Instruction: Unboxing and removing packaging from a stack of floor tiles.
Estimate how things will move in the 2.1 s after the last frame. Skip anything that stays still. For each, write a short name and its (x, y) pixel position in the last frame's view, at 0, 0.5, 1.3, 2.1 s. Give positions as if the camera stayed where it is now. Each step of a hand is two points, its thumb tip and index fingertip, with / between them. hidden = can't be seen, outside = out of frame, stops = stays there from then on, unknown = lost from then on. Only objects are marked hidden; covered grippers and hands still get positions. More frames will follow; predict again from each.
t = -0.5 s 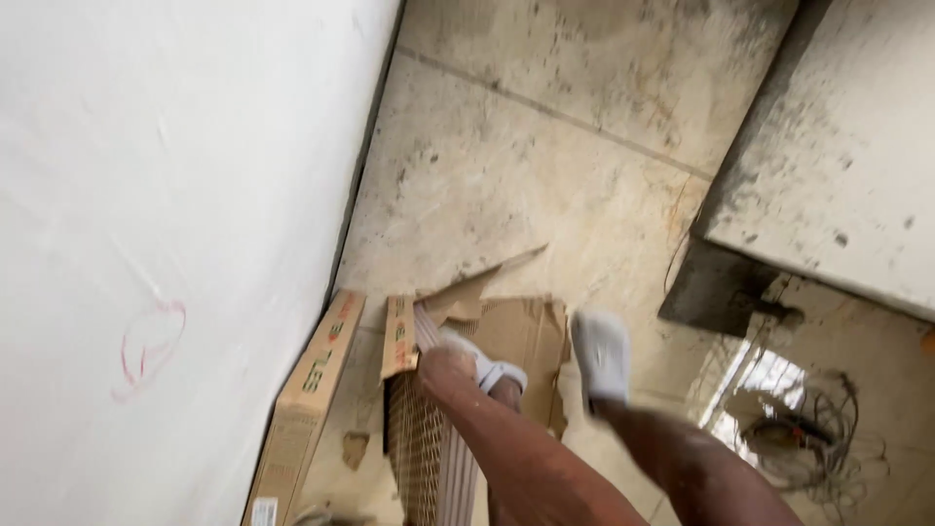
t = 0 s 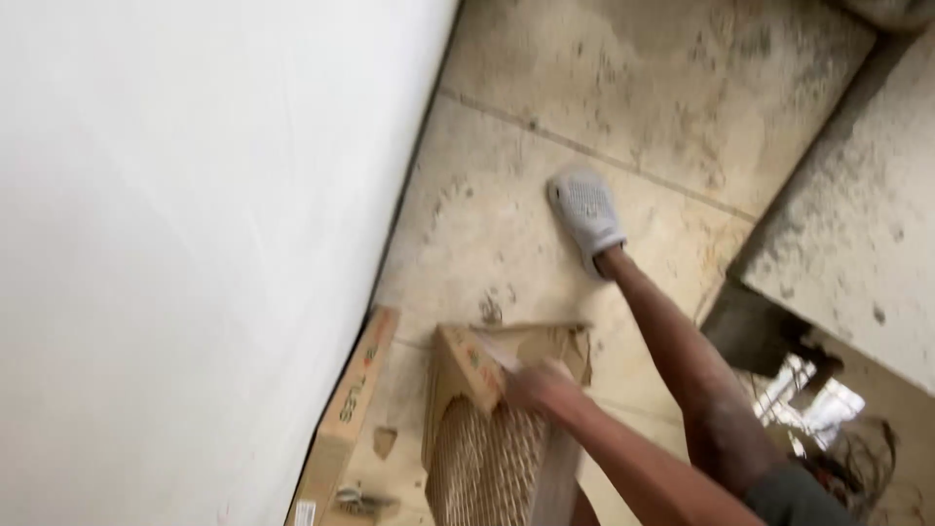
stack of brown floor tiles: (504, 456) (565, 340) (519, 108) (506, 62)
right hand: (501, 398)/(525, 406) (621, 247)/(651, 274) outside/(552, 9) outside

